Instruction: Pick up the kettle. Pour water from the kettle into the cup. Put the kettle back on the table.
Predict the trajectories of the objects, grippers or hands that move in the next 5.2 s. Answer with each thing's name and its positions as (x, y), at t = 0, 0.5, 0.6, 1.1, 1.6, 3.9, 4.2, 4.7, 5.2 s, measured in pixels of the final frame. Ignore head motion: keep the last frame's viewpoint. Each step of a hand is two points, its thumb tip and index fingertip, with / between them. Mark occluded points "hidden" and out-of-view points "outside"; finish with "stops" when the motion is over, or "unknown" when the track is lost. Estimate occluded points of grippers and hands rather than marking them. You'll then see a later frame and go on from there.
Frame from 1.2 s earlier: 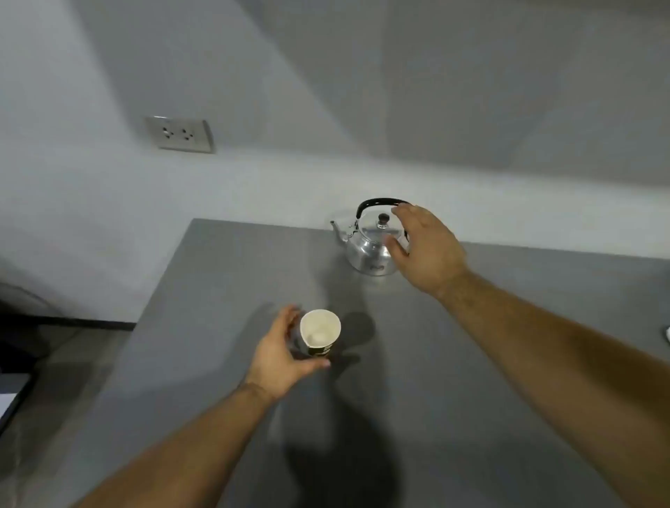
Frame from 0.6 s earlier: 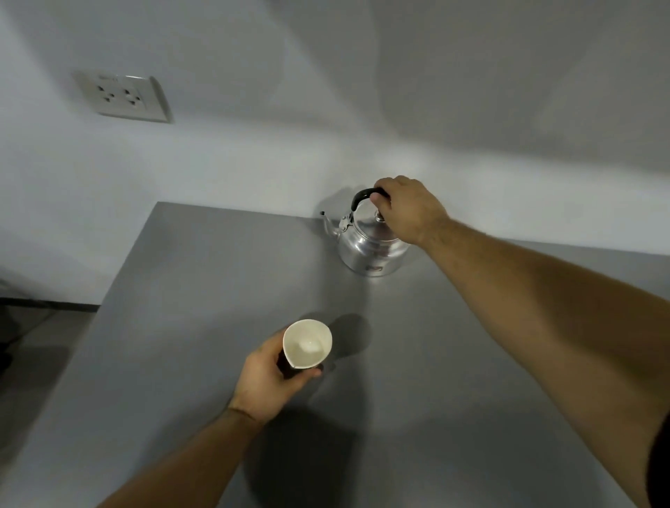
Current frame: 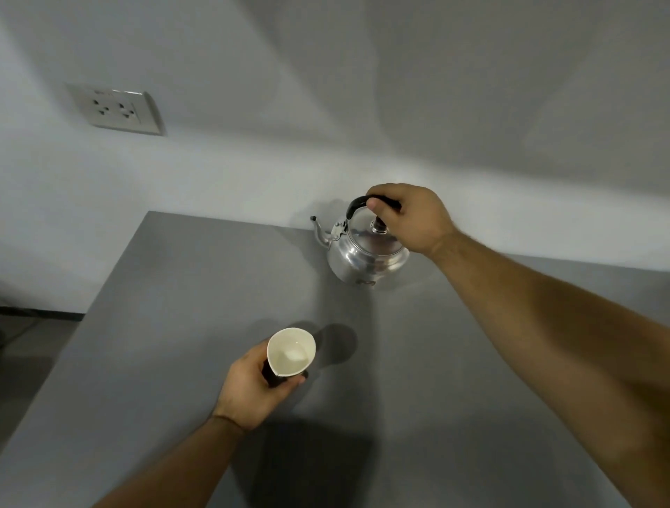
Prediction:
silver metal kettle with black handle: (367, 249) (391, 323) (392, 342) (395, 367) (393, 365) (393, 354) (387, 368) (365, 314) (361, 259)
right hand: (371, 200)/(364, 198) (380, 249)/(370, 246) (371, 269)/(360, 266) (329, 302)/(334, 309) (307, 298)/(331, 313) (311, 308)/(344, 316) (311, 307)/(332, 323) (369, 258)/(363, 268) (362, 207)/(357, 211)

